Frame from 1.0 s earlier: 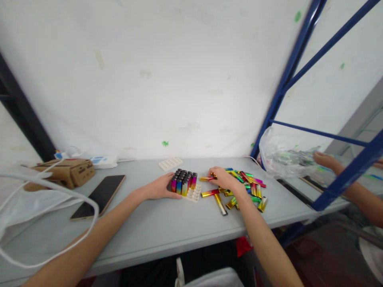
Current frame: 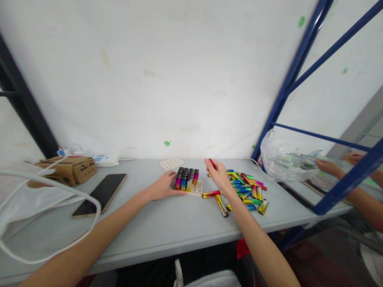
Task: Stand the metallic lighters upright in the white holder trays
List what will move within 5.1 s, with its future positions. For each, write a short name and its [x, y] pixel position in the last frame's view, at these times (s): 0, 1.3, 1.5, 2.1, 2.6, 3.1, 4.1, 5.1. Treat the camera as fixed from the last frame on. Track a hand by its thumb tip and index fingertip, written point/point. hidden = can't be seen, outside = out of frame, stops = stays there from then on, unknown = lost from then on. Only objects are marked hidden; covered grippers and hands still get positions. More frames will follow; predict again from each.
red and gold metallic lighter: [211, 166] [197, 181] [197, 182] [197, 181] stops
red and gold metallic lighter: [212, 194] [212, 194] [212, 194] [212, 194] [212, 194] [216, 182] [212, 164] [205, 175]
right hand: [206, 159]/[209, 170] [198, 180]/[198, 184] [198, 180]/[199, 186] [196, 180]/[197, 184] [198, 184]/[202, 187] [211, 186]/[211, 183] [203, 159]/[209, 170] [200, 171]/[207, 178]

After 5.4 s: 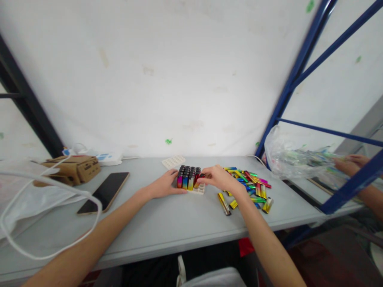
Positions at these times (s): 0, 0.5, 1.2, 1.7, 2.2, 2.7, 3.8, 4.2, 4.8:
green and gold metallic lighter: hidden hidden [231, 168] [235, 163] [221, 162] [219, 163] [200, 183] [198, 183] [197, 184]
right hand: [198, 181]/[199, 182] [198, 183]/[201, 186] [232, 172]/[232, 171] [232, 166]/[232, 163] [214, 156]/[212, 158] [211, 157]/[216, 169] [198, 184]/[202, 189] [194, 180]/[205, 186] [193, 186]/[203, 189]

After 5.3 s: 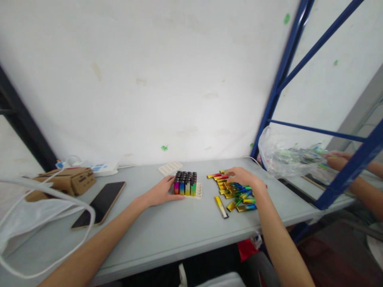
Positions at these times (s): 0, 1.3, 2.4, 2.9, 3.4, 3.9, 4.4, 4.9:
blue and gold metallic lighter: hidden [212, 164] [202, 174] [199, 178] [202, 182] [199, 183] stops
right hand: [228, 180]/[224, 179] [209, 160]/[207, 165] [197, 177]/[201, 180] [196, 176]/[201, 179] [202, 186]/[203, 184] [198, 187]/[201, 189] [220, 173]/[218, 170] [228, 177]/[224, 173]

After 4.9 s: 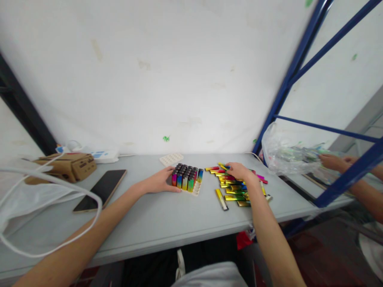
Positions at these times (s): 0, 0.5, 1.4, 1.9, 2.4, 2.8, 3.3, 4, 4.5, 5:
green and gold metallic lighter: [224, 167] [226, 156] [211, 162] [214, 163] [206, 176] [199, 179] stops
red and gold metallic lighter: [218, 171] [218, 171] hidden hidden hidden hidden hidden [216, 170] [215, 157] [217, 156]
right hand: [228, 171]/[225, 167] [227, 157]/[225, 156] [206, 155]/[206, 163] [212, 153]/[216, 167] [199, 168]/[204, 174] [196, 173]/[201, 173] [196, 174]/[203, 174] [220, 172]/[216, 171] [216, 160]/[214, 160] [216, 148]/[212, 154]

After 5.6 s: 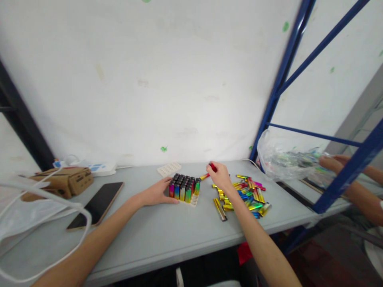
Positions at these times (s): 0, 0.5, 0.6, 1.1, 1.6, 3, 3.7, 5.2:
red and gold metallic lighter: [213, 167] [206, 171] [207, 172] [208, 171] [195, 194] [196, 192] stops
red and gold metallic lighter: [205, 176] hidden hidden hidden hidden hidden [207, 178] [212, 167]
right hand: [206, 165]/[212, 173] [198, 170]/[206, 177] [199, 171]/[207, 178] [199, 169]/[205, 177] [192, 186]/[198, 188] [192, 187]/[199, 184] [209, 184]/[204, 178] [205, 164]/[213, 174]

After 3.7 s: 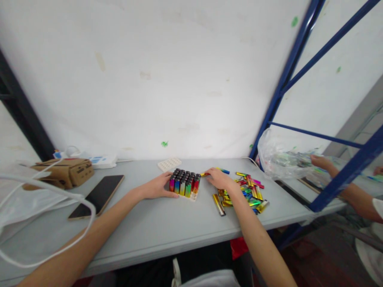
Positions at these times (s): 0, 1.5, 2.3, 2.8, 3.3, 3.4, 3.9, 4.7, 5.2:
red and gold metallic lighter: [206, 174] [213, 163] [213, 165] [208, 175] [196, 187] stops
right hand: [209, 179]/[204, 174] [206, 160]/[213, 169] [206, 163]/[212, 171] [201, 167]/[203, 175] [194, 185]/[195, 183] [195, 187]/[195, 183] [203, 176]/[205, 176] [227, 184]/[224, 182] [219, 171]/[220, 170]

